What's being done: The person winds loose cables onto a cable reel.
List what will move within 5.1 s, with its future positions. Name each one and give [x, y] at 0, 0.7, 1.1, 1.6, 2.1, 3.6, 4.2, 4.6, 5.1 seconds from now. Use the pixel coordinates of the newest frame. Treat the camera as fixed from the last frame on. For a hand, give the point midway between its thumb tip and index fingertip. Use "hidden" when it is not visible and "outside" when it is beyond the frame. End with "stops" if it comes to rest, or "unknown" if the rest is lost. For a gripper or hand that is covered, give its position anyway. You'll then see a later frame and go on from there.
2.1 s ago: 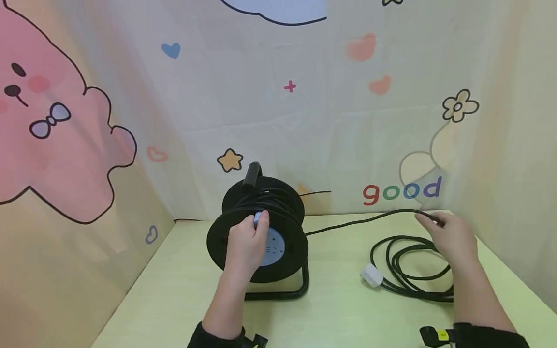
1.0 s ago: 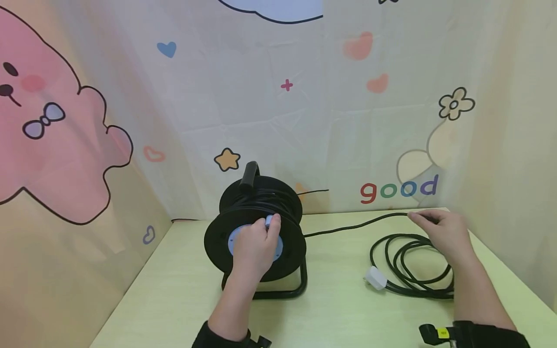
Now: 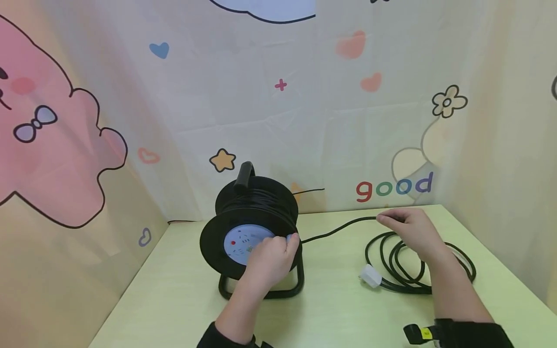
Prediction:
left hand: [293, 243] [298, 252] [294, 260] [283, 273] [282, 273] [282, 273] [280, 273] [276, 277] [269, 279]
right hand: [375, 215] [352, 218] [341, 220] [326, 226] [324, 228] [401, 221] [398, 221] [393, 217] [384, 216]

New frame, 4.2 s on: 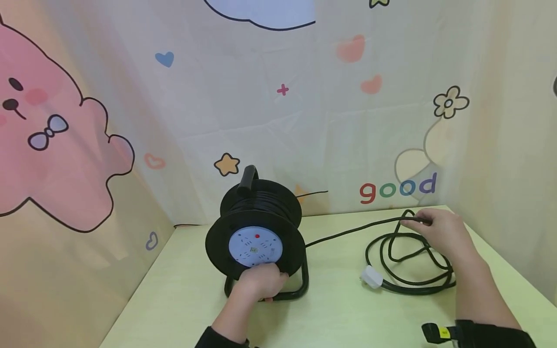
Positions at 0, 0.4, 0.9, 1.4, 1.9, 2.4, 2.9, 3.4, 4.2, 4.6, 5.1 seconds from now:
black power cable with white plug: [409, 251] [408, 251] [406, 252] [404, 255] [408, 252] [408, 251] [407, 252] [402, 255] [401, 255] [399, 258] [393, 255]
left hand: [285, 275] [281, 279] [274, 280] [265, 281] [250, 282] [235, 275] [226, 266] [222, 250] stops
right hand: [402, 222] [396, 217] [387, 217] [377, 218] [360, 217] [349, 219] [337, 224] [320, 230] [327, 235] [346, 229] [367, 217]

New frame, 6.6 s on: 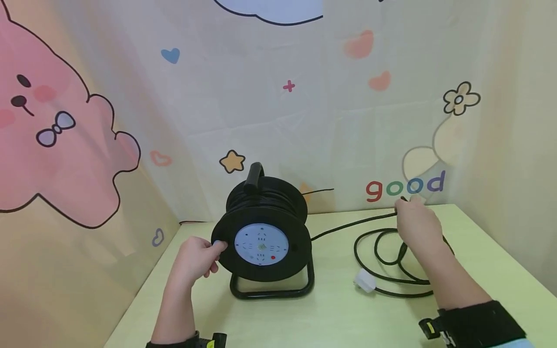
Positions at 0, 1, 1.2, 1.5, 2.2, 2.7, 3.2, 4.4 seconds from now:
black power cable with white plug: [397, 253] [409, 247] [409, 246] [406, 246] [402, 249] [404, 247] [405, 248] [388, 256]
left hand: [229, 249] [229, 247] [228, 247] [228, 248] [228, 249] [228, 251] [228, 248] [275, 220]
right hand: [398, 211] [358, 210] [358, 215] [367, 209] [389, 202] [396, 196] [396, 202] [342, 219]

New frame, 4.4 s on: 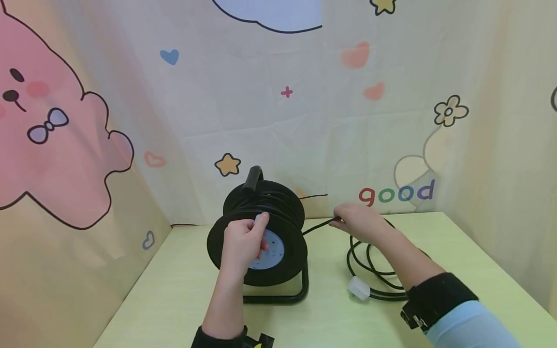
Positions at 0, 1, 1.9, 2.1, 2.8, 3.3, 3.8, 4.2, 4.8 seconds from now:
right hand: [337, 223] [346, 216] [353, 217] [356, 223] [360, 225] [358, 215] [352, 220] [352, 214] [360, 226]

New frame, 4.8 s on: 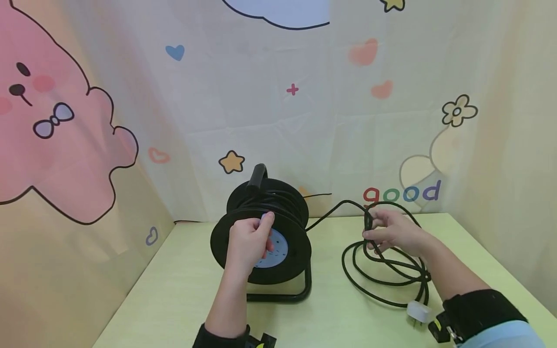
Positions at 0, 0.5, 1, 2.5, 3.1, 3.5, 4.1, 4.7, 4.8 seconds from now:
black power cable with white plug: [388, 253] [397, 254] [402, 254] [410, 255] [408, 255] [412, 257] [415, 256] [420, 255] [420, 255]
left hand: [276, 223] [276, 223] [273, 222] [277, 223] [280, 226] [285, 228] stops
right hand: [365, 226] [376, 226] [389, 228] [387, 206] [392, 218] [399, 215] [404, 206] [408, 204] [413, 204]

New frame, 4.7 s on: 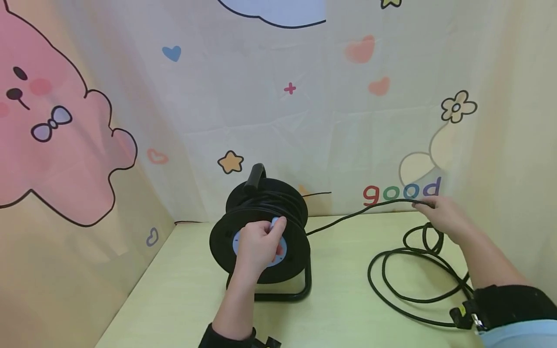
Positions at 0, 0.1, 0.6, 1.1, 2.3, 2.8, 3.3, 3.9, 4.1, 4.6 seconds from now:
black power cable with white plug: [419, 253] [420, 253] [419, 252] [422, 251] [423, 256] [419, 258] [411, 261] [413, 267] [410, 267] [407, 266]
left hand: [285, 228] [285, 228] [285, 229] [287, 229] [294, 235] [300, 247] [305, 262] [297, 274] [292, 274] [289, 277]
right hand: [408, 202] [412, 202] [421, 204] [418, 205] [414, 205] [397, 213] [376, 217] [354, 222] [346, 223] [345, 223]

